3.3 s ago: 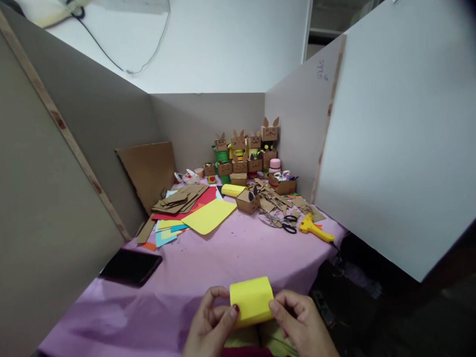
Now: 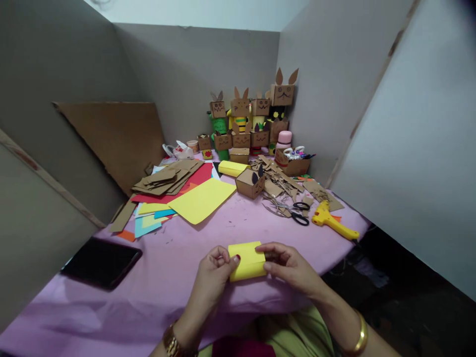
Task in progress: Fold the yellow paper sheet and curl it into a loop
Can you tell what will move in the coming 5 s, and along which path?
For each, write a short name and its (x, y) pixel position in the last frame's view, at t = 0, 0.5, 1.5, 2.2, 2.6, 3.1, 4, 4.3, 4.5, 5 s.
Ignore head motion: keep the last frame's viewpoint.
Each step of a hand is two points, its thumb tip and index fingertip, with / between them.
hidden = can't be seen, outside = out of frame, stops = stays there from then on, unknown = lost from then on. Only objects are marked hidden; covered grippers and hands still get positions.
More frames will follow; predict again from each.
small folded yellow paper: (246, 261) (247, 262) (246, 262) (244, 260) (246, 267) (255, 283) (251, 285) (248, 272) (248, 265) (249, 264)
left hand: (242, 256)/(226, 264) (243, 257)/(228, 263) (242, 258)/(227, 266) (234, 271)/(220, 290) (234, 272)/(216, 291) (241, 282)/(217, 297) (240, 283)/(218, 297) (240, 271)/(221, 286) (244, 261)/(227, 272) (245, 258)/(231, 264)
right hand: (264, 266)/(257, 252) (260, 261)/(253, 254) (263, 260)/(254, 249) (267, 286)/(259, 256) (279, 269)/(270, 251) (275, 265)/(267, 275) (272, 301)/(262, 275) (267, 281)/(256, 269) (261, 270)/(254, 259) (262, 261)/(254, 256)

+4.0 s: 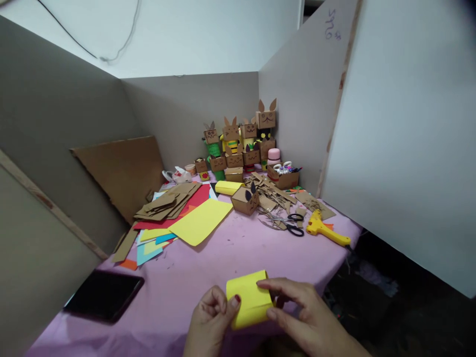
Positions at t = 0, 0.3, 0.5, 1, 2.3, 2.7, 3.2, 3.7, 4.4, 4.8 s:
small folded yellow paper: (249, 299) (247, 288) (248, 281) stops
left hand: (239, 297)/(220, 315) (239, 287)/(223, 305) (243, 276)/(228, 290) (244, 274)/(232, 281) (255, 304)/(251, 270) (261, 311)/(250, 272) (263, 310)/(252, 272) (263, 312)/(251, 272) (259, 307)/(257, 271) (259, 314)/(258, 274)
right hand: (270, 313)/(259, 289) (265, 295)/(255, 284) (260, 285)/(253, 275) (261, 276)/(254, 272) (264, 276)/(254, 273) (263, 275)/(253, 273) (250, 278)/(247, 257) (260, 272)/(251, 257) (263, 297)/(258, 273) (266, 302)/(259, 277)

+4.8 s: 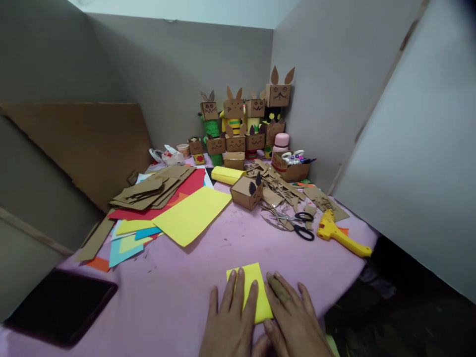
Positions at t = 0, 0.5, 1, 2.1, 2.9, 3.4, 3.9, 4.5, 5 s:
left hand: (258, 331)/(259, 284) (251, 313)/(259, 285) (243, 313)/(255, 275) (246, 314)/(250, 292) (240, 297)/(247, 293) (234, 289)/(238, 296) (233, 283)/(237, 297) (230, 286)/(234, 282) (224, 285)/(245, 286)
right hand: (267, 320)/(259, 287) (270, 319)/(261, 286) (270, 326)/(256, 299) (266, 303)/(258, 291) (263, 290)/(257, 290) (264, 284)/(260, 292) (264, 281)/(262, 287) stops

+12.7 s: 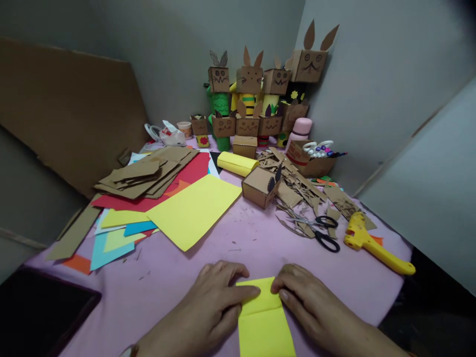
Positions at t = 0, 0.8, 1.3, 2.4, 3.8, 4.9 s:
small folded yellow paper: (263, 317) (264, 322) (264, 322) (264, 323) (273, 351) hidden
left hand: (238, 304)/(264, 299) (246, 306)/(264, 297) (243, 309)/(263, 301) (248, 323)/(262, 300) outside unknown
right hand: (284, 293)/(273, 300) (283, 309)/(269, 314) (284, 339)/(266, 313) (298, 335)/(278, 311) outside/(286, 346) unknown

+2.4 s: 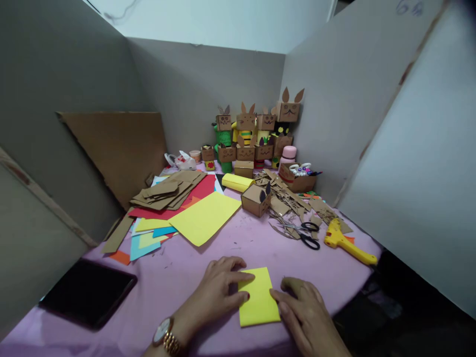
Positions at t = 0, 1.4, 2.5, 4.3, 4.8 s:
small folded yellow paper: (258, 297) (261, 299) outside outside hidden
left hand: (246, 296)/(256, 280) (247, 301)/(245, 313) outside unknown
right hand: (283, 304)/(269, 290) (291, 312)/(271, 302) outside outside outside

